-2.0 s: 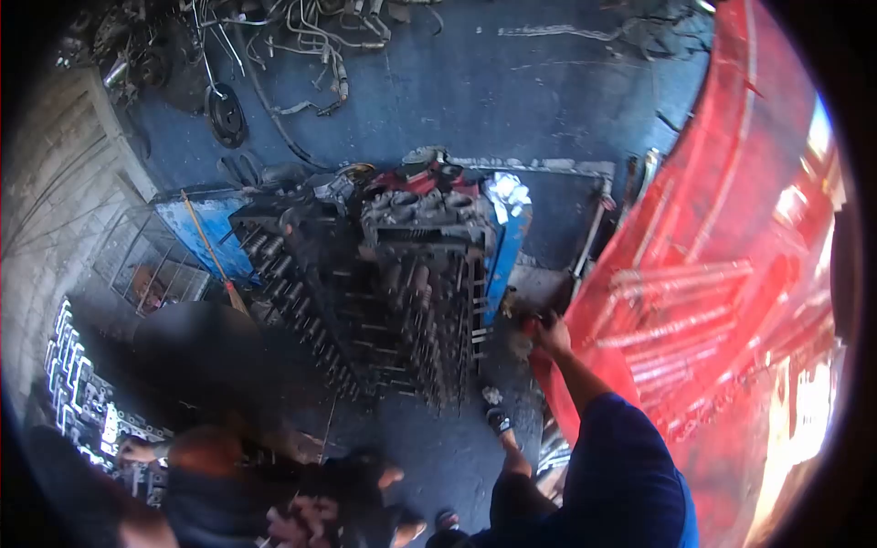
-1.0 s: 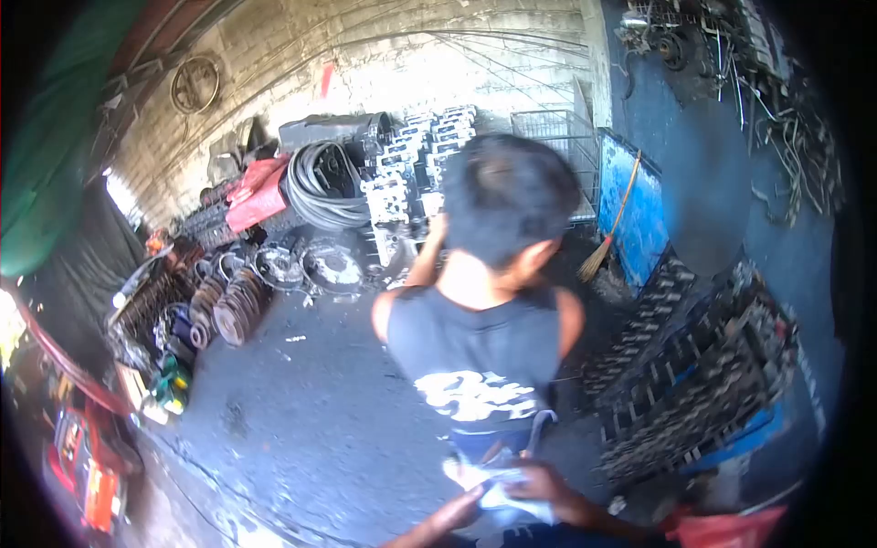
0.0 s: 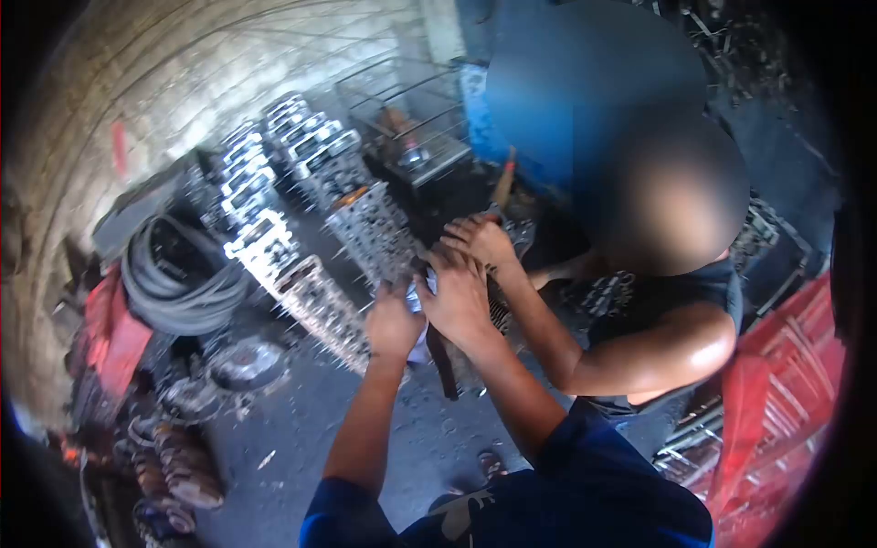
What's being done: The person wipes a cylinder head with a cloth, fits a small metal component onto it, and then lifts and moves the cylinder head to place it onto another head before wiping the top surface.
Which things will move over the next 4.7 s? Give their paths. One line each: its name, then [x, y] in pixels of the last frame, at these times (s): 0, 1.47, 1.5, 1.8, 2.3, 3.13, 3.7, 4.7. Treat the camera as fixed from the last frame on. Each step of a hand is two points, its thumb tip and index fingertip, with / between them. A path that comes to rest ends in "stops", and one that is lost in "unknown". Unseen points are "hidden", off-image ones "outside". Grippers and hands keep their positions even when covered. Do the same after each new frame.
white cloth: [421, 299] [411, 291] [409, 291] [400, 290] [389, 287] [409, 290] [394, 350] [378, 370]
dark cylinder head with round ports and hose: [463, 329] [465, 307] [465, 308] [461, 313] [449, 321] [467, 324] [461, 359] [433, 395]
left hand: [407, 294]/[392, 276] [425, 281]/[404, 277] [424, 281]/[404, 275] [418, 278]/[404, 261] [412, 276]/[405, 252] [411, 273]/[402, 259] [388, 332]/[375, 318] [388, 353]/[379, 328]
right hand: [422, 269]/[429, 249] [524, 225]/[551, 240] [526, 227]/[553, 242] [538, 251]/[569, 265] [542, 282]/[569, 305] [533, 295]/[552, 304] [518, 310]/[542, 296] [523, 395]/[541, 394]

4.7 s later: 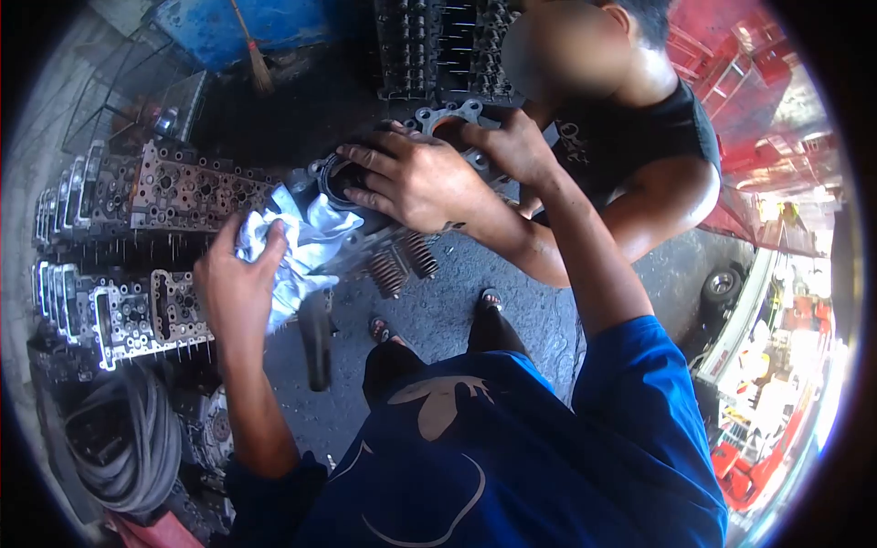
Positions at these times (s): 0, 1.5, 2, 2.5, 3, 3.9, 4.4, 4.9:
white cloth: [292, 247] [319, 288] [295, 312] [366, 137] [230, 169] [373, 54] [304, 54] [407, 56]
dark cylinder head with round ports and hose: [377, 219] [431, 281] [450, 261] [488, 185] [352, 132] [488, 80] [424, 40] [512, 44]
left hand: [281, 225]/[246, 218] [277, 282]/[274, 257] [239, 286]/[253, 256] [323, 84]/[366, 96] [179, 150]/[210, 140] [340, 12]/[369, 21] [267, 24]/[300, 23] [365, 26]/[382, 23]
right hand: [465, 130]/[476, 125] [537, 234]/[568, 196] [555, 256]/[565, 214] [593, 269]/[612, 240] [505, 160]/[504, 138] [611, 135]/[602, 124] [549, 61]/[549, 51] [598, 53]/[586, 42]

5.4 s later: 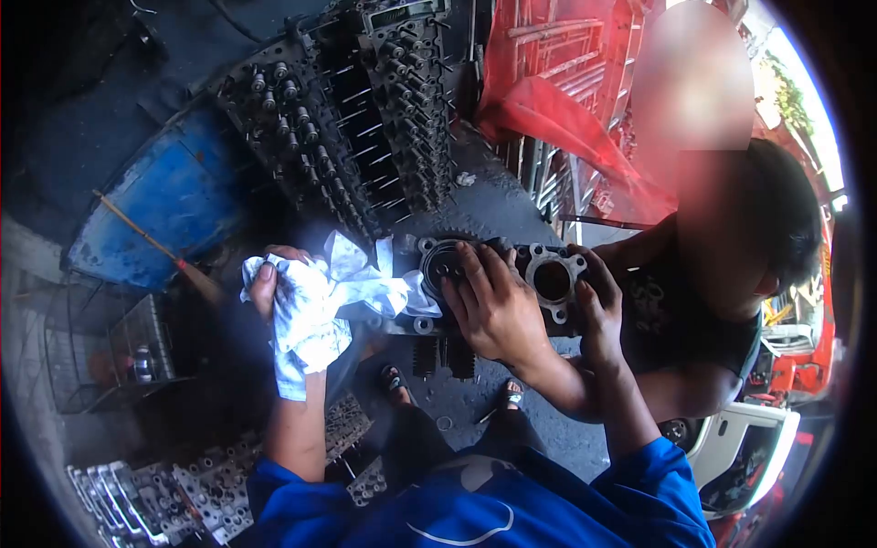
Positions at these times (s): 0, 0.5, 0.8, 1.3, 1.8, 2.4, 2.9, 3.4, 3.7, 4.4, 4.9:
white cloth: [308, 308] [309, 324] [395, 285] [336, 149] [347, 156] [372, 84] [327, 105] [427, 61] [398, 55] [405, 74] [409, 66]
dark cylinder head with round ports and hose: [441, 295] [415, 280] [455, 268] [446, 249] [451, 231] [473, 215] [435, 200] [480, 182] [466, 165] [456, 154] [452, 148]
left hand: [258, 270]/[293, 263] [265, 314]/[284, 294] [336, 279]/[351, 256] [317, 111]/[338, 118] [317, 130]/[335, 134] [374, 48]/[383, 56] [307, 79]/[324, 80] [412, 35]/[418, 41] [387, 32]/[395, 38] [385, 48]/[391, 56] [387, 41]/[392, 49]
right hand: [580, 280]/[575, 249] [504, 174]/[488, 156] [564, 167]/[546, 149] [560, 212]/[573, 184] [549, 132]/[542, 122] [553, 181]/[569, 169] [524, 100]/[525, 94] [578, 86]/[570, 78] [565, 86]/[563, 77] [539, 36]/[528, 39] [538, 32]/[530, 40]

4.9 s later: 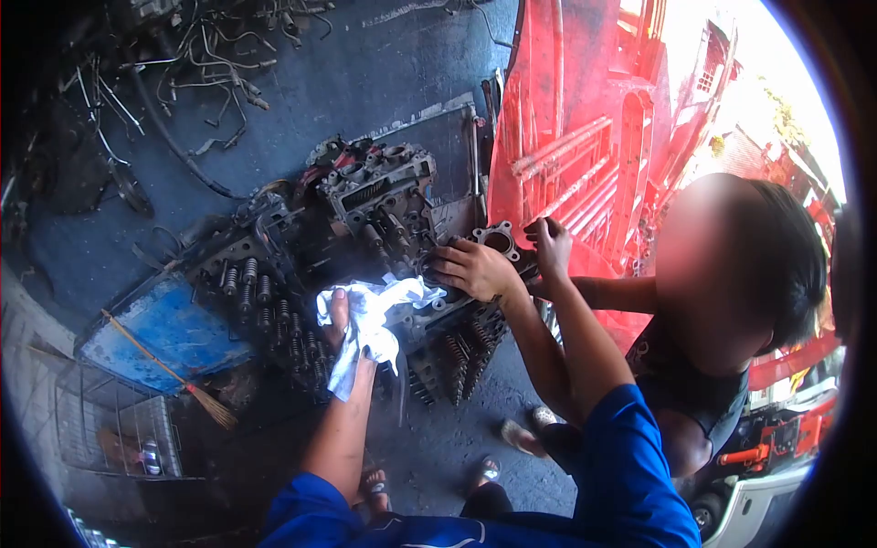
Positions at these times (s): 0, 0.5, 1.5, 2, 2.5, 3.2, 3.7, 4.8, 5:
white cloth: [364, 322] [354, 300] [329, 246] [226, 263] outside hidden outside outside outside
dark cylinder head with round ports and hose: [449, 318] [433, 307] [421, 287] [456, 315] stops
left hand: [336, 290]/[346, 294] [324, 269]/[334, 275] [309, 217]/[314, 224] [188, 243]/[195, 255] outside unknown
right hand: [533, 220]/[524, 228] [507, 207]/[507, 213] [467, 173]/[472, 178] [454, 132]/[466, 133] outside unknown

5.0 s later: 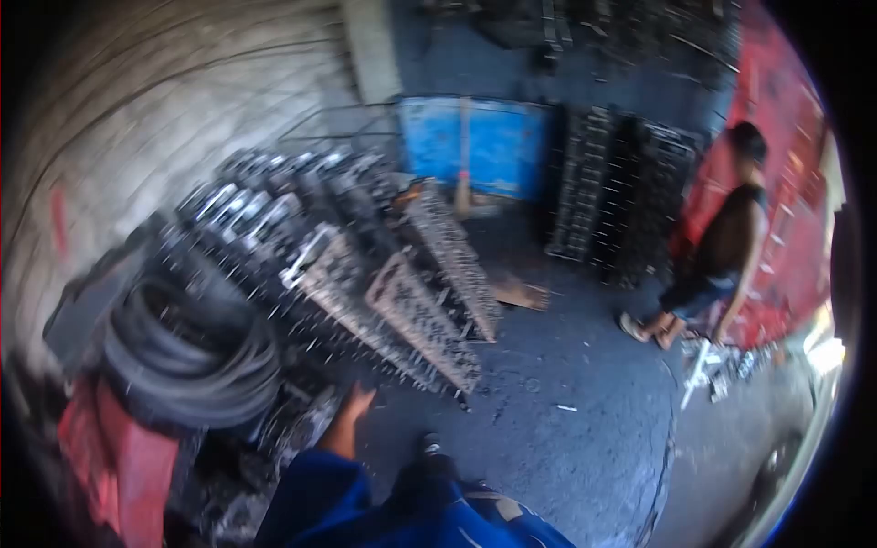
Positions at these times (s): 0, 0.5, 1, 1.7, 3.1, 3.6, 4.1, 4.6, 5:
white cloth: [573, 546] [581, 497] [555, 493] hidden [517, 496] [542, 443] [587, 456] [596, 454] [599, 423]
left hand: [375, 395]/[362, 386] [405, 432]/[400, 426] [359, 511]/[360, 513] [409, 396]/[395, 376] [374, 362]/[375, 362] [359, 405]/[357, 408] [437, 373]/[434, 376] [413, 411]/[411, 411] [404, 454]/[410, 454]
right hand: [561, 527]/[563, 533] [579, 480]/[581, 485] [548, 480]/[559, 477] outside [522, 476]/[526, 480] [541, 424]/[548, 431] [586, 445]/[592, 446] [594, 436]/[600, 430] [598, 404]/[609, 397]

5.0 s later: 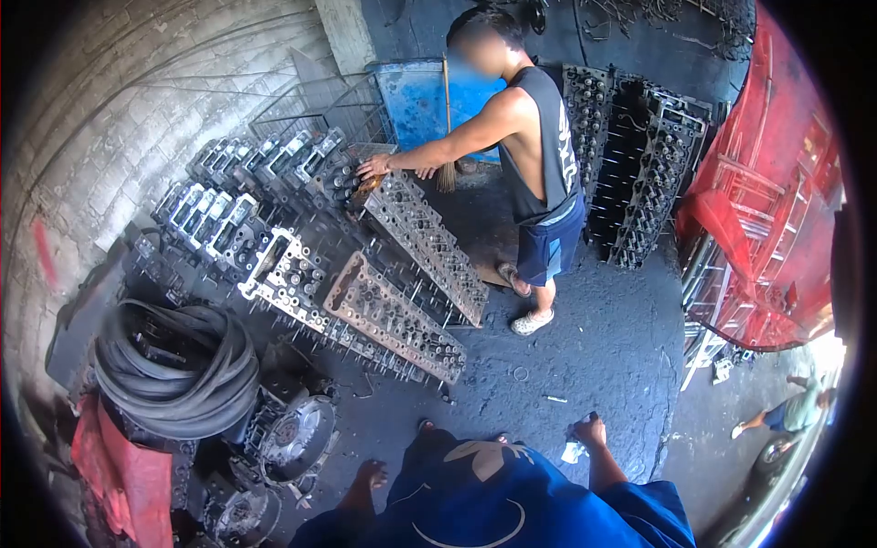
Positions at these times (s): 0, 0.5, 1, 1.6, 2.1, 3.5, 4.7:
white cloth: [575, 444] [560, 391] [516, 379] [528, 349] [555, 249] [562, 301] [481, 327]
left hand: [378, 462]/[385, 461] [469, 386]/[471, 388] [502, 363]/[511, 370] [381, 233]/[365, 226] [377, 206]/[352, 211] [376, 213]/[355, 220] [384, 314]/[378, 307]
right hand: [576, 425]/[590, 415] [562, 380]/[561, 378] [507, 386]/[509, 372] [524, 336]/[530, 337] [476, 255]/[480, 253] [555, 297]/[561, 293] [478, 332]/[483, 320]

